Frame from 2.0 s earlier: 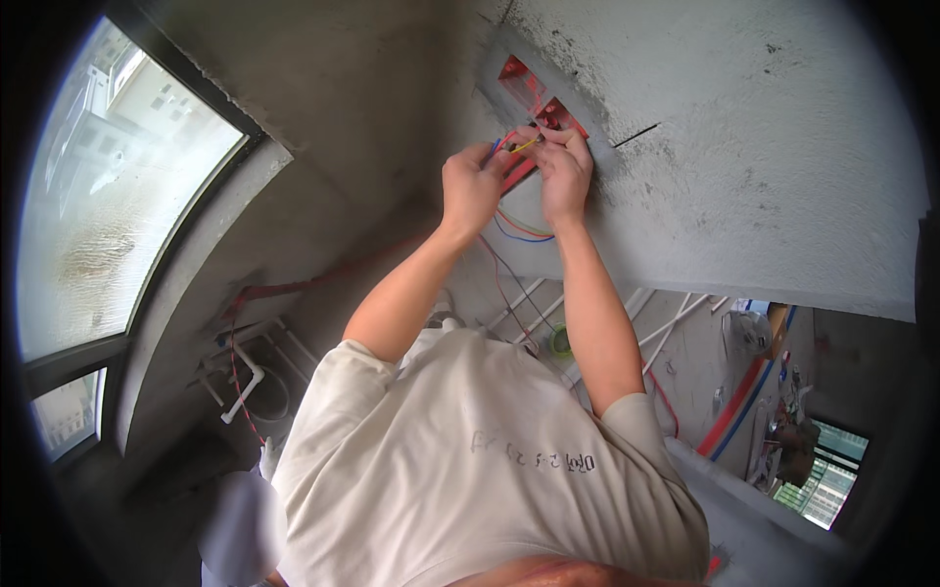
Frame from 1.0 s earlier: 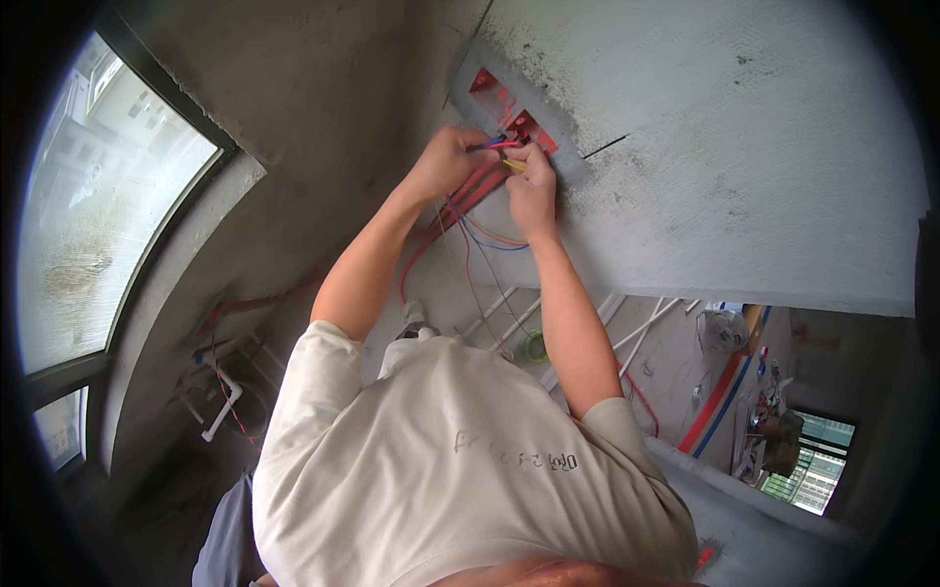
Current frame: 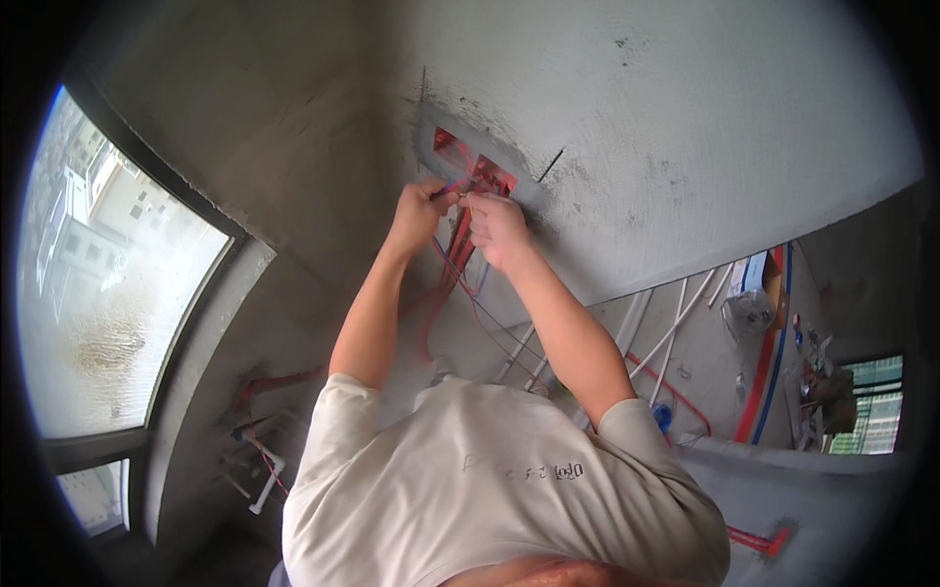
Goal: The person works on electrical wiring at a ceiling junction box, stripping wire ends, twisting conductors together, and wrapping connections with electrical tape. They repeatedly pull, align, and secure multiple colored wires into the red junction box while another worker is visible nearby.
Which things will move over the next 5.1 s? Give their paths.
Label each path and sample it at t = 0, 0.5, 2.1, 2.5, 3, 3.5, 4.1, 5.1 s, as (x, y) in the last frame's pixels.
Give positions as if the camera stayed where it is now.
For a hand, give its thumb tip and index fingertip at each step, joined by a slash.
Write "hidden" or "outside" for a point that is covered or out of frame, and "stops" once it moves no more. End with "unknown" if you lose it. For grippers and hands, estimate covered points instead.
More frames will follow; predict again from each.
bundle of red, blue and yellow-green wires: (449, 194) (444, 194) (475, 317) (564, 348) (567, 384) (579, 385) (573, 379) (591, 329)
left hand: (454, 197)/(457, 198) (446, 201)/(452, 200) (475, 328)/(479, 325) (555, 361)/(558, 363) (508, 431)/(500, 419) (506, 406)/(502, 399) (473, 418)/(472, 408) (601, 369)/(606, 347)
right hand: (470, 194)/(465, 200) (467, 196)/(465, 200) (471, 250)/(473, 240) (568, 352)/(557, 350) (578, 378)/(572, 379) (579, 392)/(576, 393) (579, 376)/(575, 373) (621, 364)/(625, 347)

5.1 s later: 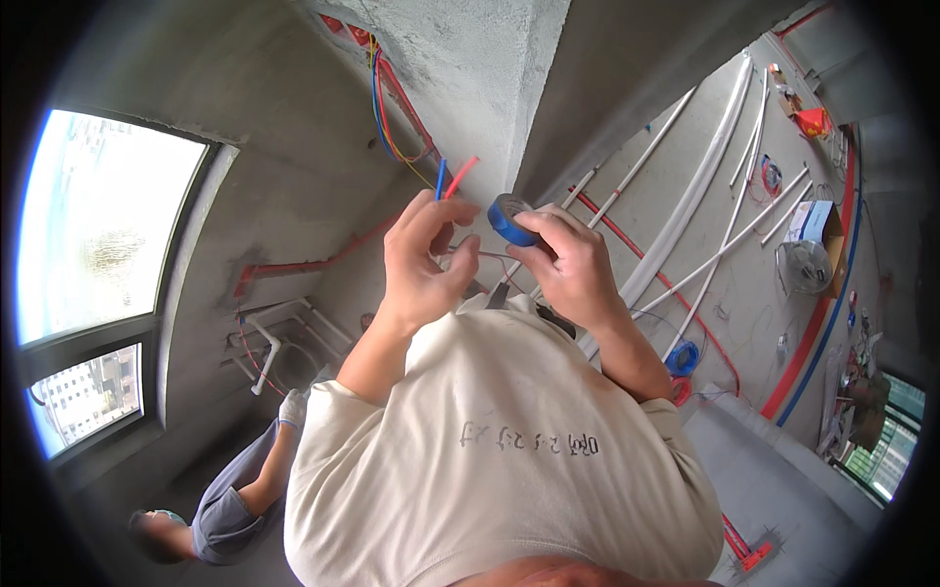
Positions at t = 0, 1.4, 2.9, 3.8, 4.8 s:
bundle of red, blue and yellow-green wires: (448, 183) (471, 198) (447, 200) (348, 82) (351, 86)
roll of blue electrical tape: (513, 220) (513, 212) (494, 222) (427, 145) (355, 55)
left hand: (470, 243)/(475, 212) (476, 241)/(479, 235) (460, 240)/(459, 237) (376, 101)/(370, 95) (343, 94)/(351, 91)
right hand: (517, 244)/(520, 220) (523, 246)/(510, 232) (500, 252)/(494, 224) (428, 156)/(424, 127) (374, 61)/(358, 59)

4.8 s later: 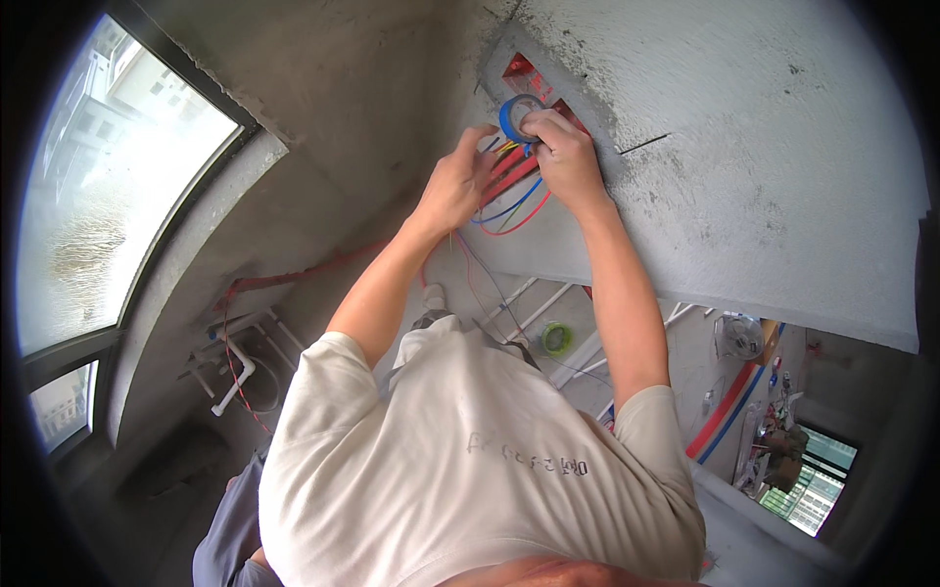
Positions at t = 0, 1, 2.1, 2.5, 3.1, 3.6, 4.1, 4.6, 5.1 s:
bundle of red, blue and yellow-green wires: (496, 150) (492, 137) (509, 143) (515, 143) (501, 140) (502, 136) (492, 147) (496, 147) (488, 143)
roll of blue electrical tape: (520, 119) (513, 112) (514, 111) (541, 153) (515, 154) (514, 144) (506, 135) (499, 127) (501, 118)
left hand: (487, 155)/(490, 152) (484, 141)/(485, 132) (507, 147)/(504, 145) (508, 147)/(506, 148) (498, 139)/(499, 133) (502, 137)/(496, 139) (500, 137)/(487, 137) (497, 140)/(494, 146) (498, 142)/(493, 144)
right hand: (538, 138)/(526, 128) (528, 135)/(522, 118) (530, 135)/(520, 115) (536, 173)/(540, 160) (516, 143)/(506, 159) (516, 139)/(521, 131) (514, 139)/(512, 123) (514, 142)/(509, 130) (504, 104)/(493, 115)

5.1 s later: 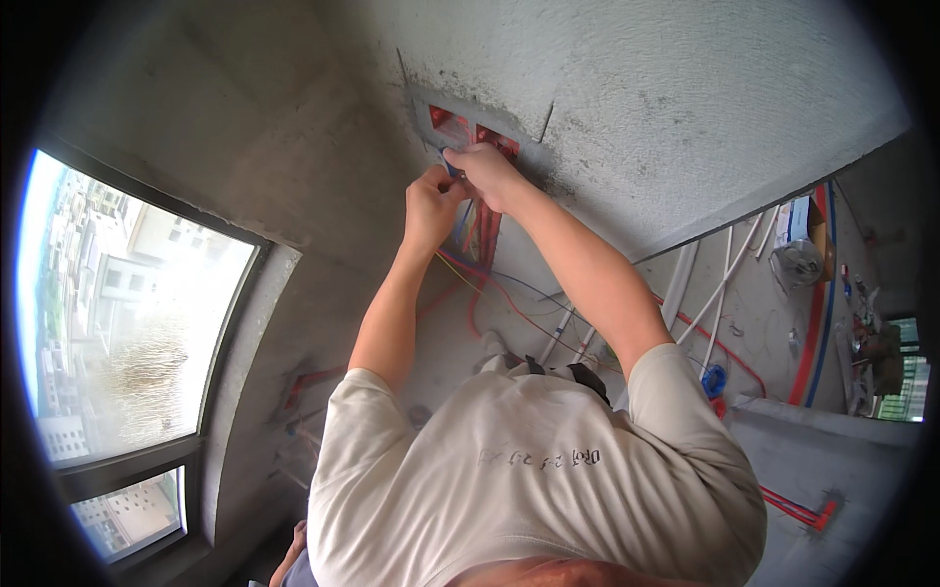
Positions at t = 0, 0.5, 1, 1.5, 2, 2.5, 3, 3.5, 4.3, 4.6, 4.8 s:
bundle of red, blue and yellow-green wires: (449, 188) (452, 183) (465, 178) (466, 191) (470, 177) (461, 201) (469, 182) (453, 203) (460, 206) (459, 211) (461, 200)
roll of blue electrical tape: (451, 163) (472, 181) (488, 193) (449, 157) (502, 189) (500, 193) (498, 196) (435, 168) (441, 181) (464, 193) (466, 188)
left hand: (457, 184)/(455, 187) (453, 183)/(450, 181) (476, 180)/(461, 179) (472, 181)/(466, 181) (480, 171)/(461, 186) (473, 188)/(473, 187) (471, 187)/(463, 188) (462, 194)/(460, 197) (469, 199)/(462, 198) (455, 204)/(453, 204) (463, 196)/(455, 200)
right hand: (447, 151)/(444, 163) (483, 167)/(473, 182) (495, 197)/(490, 189) (448, 161)/(446, 144) (512, 207)/(502, 182) (456, 168)/(458, 155) (510, 211)/(495, 178) (436, 174)/(436, 154) (442, 179)/(442, 158) (480, 215)/(474, 180) (498, 204)/(488, 175)

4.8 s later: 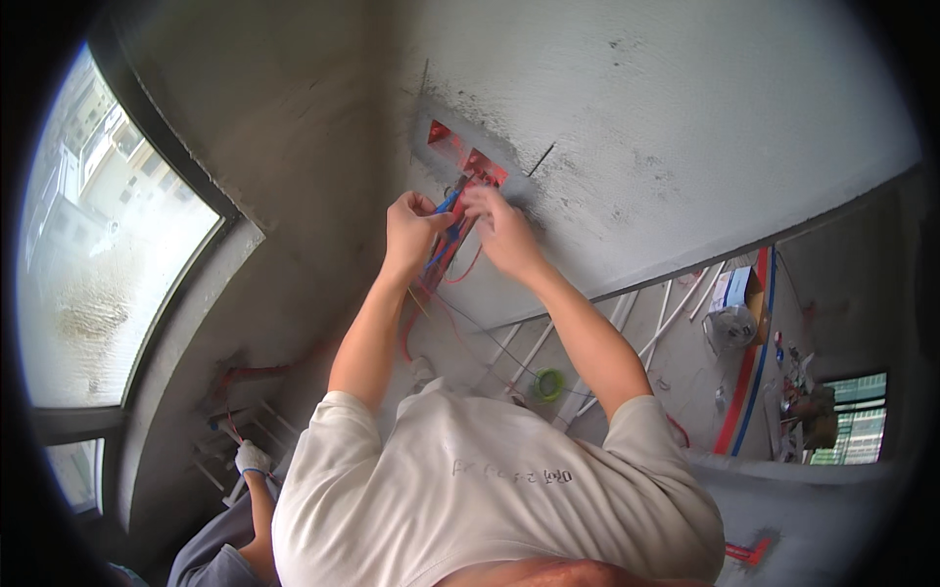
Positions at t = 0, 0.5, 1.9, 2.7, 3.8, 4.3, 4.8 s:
bundle of red, blue and yellow-green wires: (439, 214) (445, 220) (462, 218) (508, 280) (638, 306) (633, 208) (636, 250)
left hand: (442, 211)/(434, 213) (438, 208)/(442, 213) (470, 227)/(454, 219) (405, 380)/(402, 372) (525, 401)/(531, 374) (651, 429)/(654, 431) (602, 491)/(587, 490)
right hand: (474, 224)/(470, 196) (461, 211)/(464, 209) (435, 268)/(431, 251) (502, 320)/(497, 313) (692, 408)/(692, 369) (673, 288)/(652, 236) (547, 152)/(540, 121)

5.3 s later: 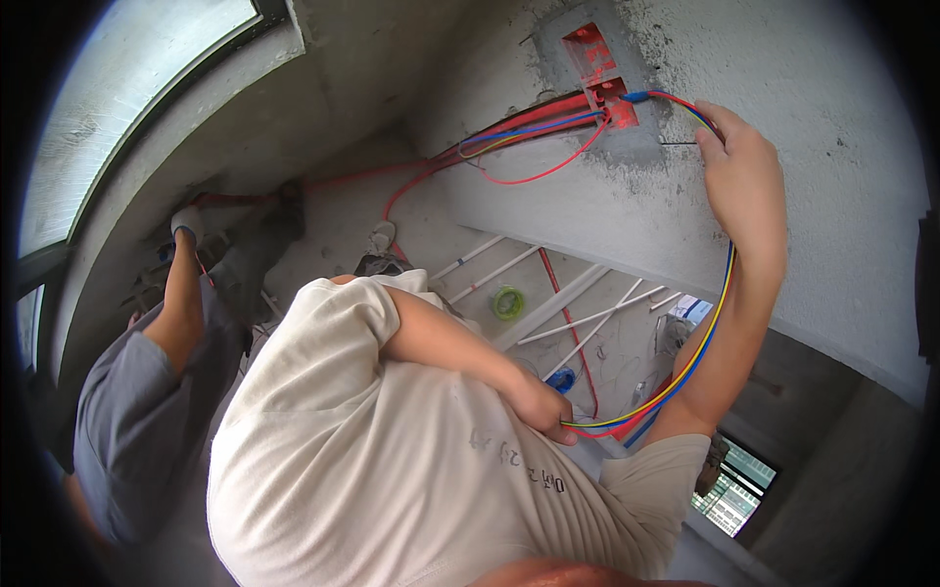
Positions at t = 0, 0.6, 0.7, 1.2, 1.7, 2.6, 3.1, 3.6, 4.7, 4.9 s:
bundle of red, blue and yellow-green wires: (728, 264) (656, 295) (652, 303) (629, 257) (632, 249) (700, 228) (715, 249) (682, 219) (690, 212) (661, 209)
left hand: (572, 445)/(546, 439) (569, 436)/(541, 428) (569, 436)/(543, 427) (551, 421)/(539, 417) (543, 430)/(527, 413) (633, 375)/(620, 372) (687, 325)/(673, 329) (633, 342)/(624, 353) (671, 314)/(632, 336) (651, 303)/(625, 312)
right hand: (705, 127)/(707, 97) (635, 125)/(643, 115) (621, 134)/(627, 126) (599, 122)/(592, 111) (610, 130)/(623, 101) (692, 249)/(688, 184) (722, 182)/(697, 150) (712, 92)/(683, 102) (694, 121)/(694, 119) (672, 112)/(651, 118)

